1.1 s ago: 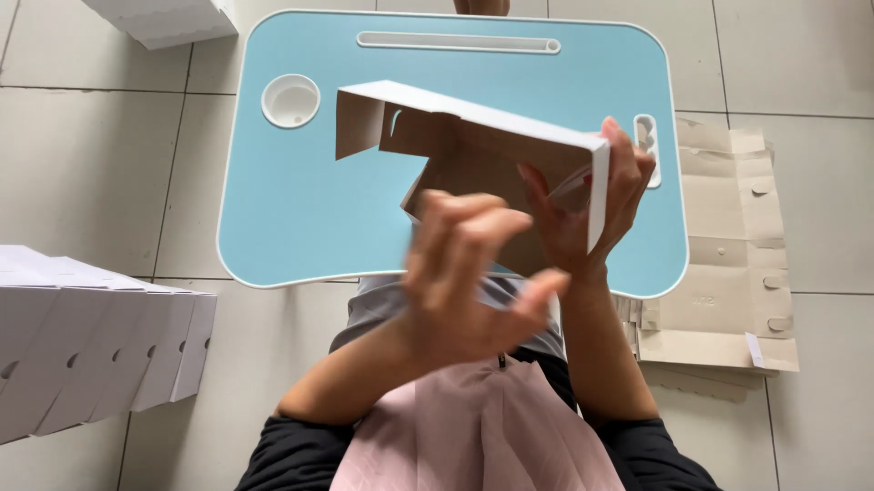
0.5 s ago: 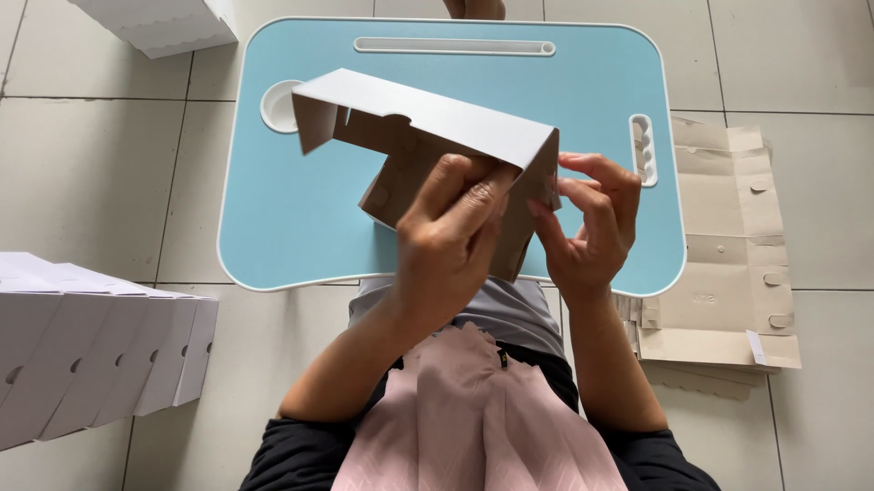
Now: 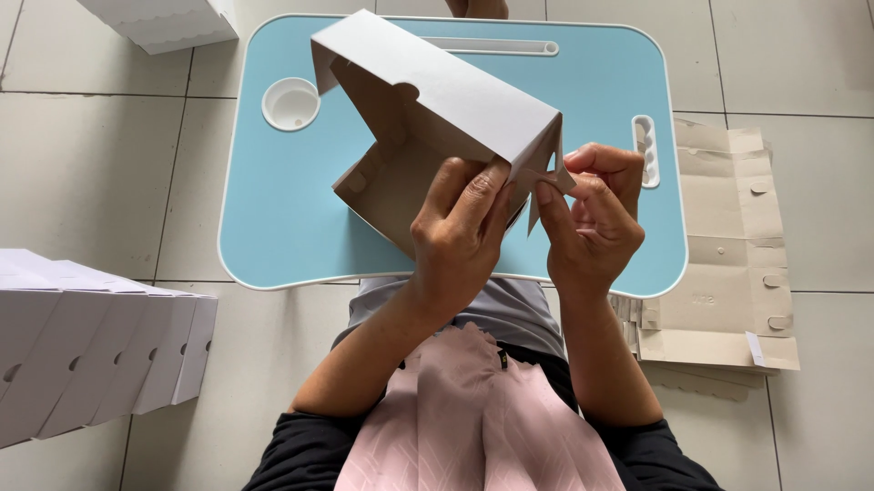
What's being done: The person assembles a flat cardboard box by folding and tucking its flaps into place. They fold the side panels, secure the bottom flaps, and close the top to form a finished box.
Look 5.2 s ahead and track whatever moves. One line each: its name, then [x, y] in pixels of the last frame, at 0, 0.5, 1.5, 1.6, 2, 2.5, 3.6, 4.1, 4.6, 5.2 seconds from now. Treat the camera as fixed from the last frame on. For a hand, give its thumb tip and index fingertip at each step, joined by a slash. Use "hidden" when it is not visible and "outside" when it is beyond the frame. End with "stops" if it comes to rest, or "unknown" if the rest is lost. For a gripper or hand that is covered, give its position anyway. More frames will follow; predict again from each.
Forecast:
white cardboard box: [437, 130] [428, 138] [514, 168] [533, 168] [525, 195] [543, 173] [550, 173] [544, 193] [524, 164] [501, 180]
left hand: [507, 180]/[515, 159] [520, 188]/[530, 172] [472, 184]/[427, 151] [481, 196]/[444, 167] [444, 221]/[466, 218] [476, 194]/[472, 184] [464, 185]/[467, 184] [465, 205]/[418, 132] [418, 153]/[421, 117] [398, 142]/[412, 125]
right hand: [542, 181]/[547, 177] [528, 189]/[552, 183] [533, 219]/[555, 190] [463, 239]/[516, 172] [562, 141]/[553, 149] [516, 184]/[518, 186] [486, 182]/[489, 157] [628, 276]/[628, 262] [595, 180]/[594, 169] [571, 152]/[574, 147]

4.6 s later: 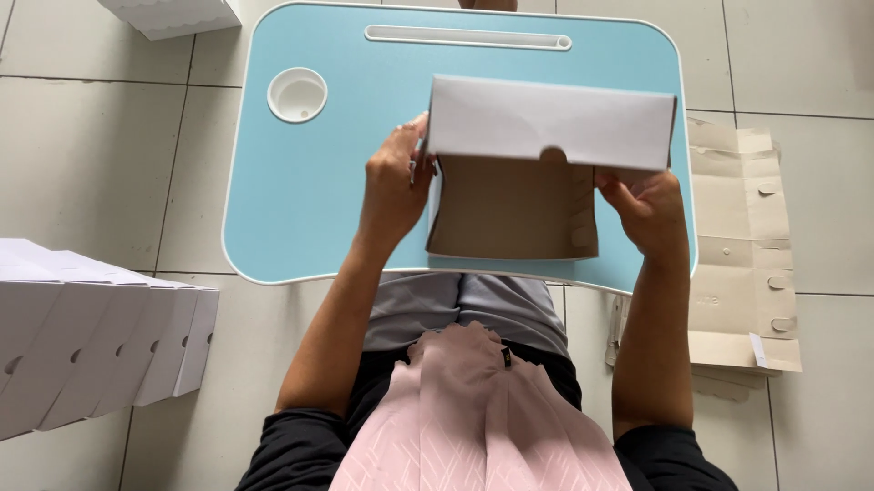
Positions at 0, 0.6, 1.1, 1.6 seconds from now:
white cardboard box: [535, 164] [512, 180] [502, 199] [494, 197]
left hand: [428, 151]/[432, 114] [408, 139]/[423, 121] [379, 171]/[419, 135] [459, 243]/[460, 188]
right hand: [607, 180]/[606, 170] [585, 153]/[588, 148] [583, 184]/[571, 139] [551, 232]/[555, 183]

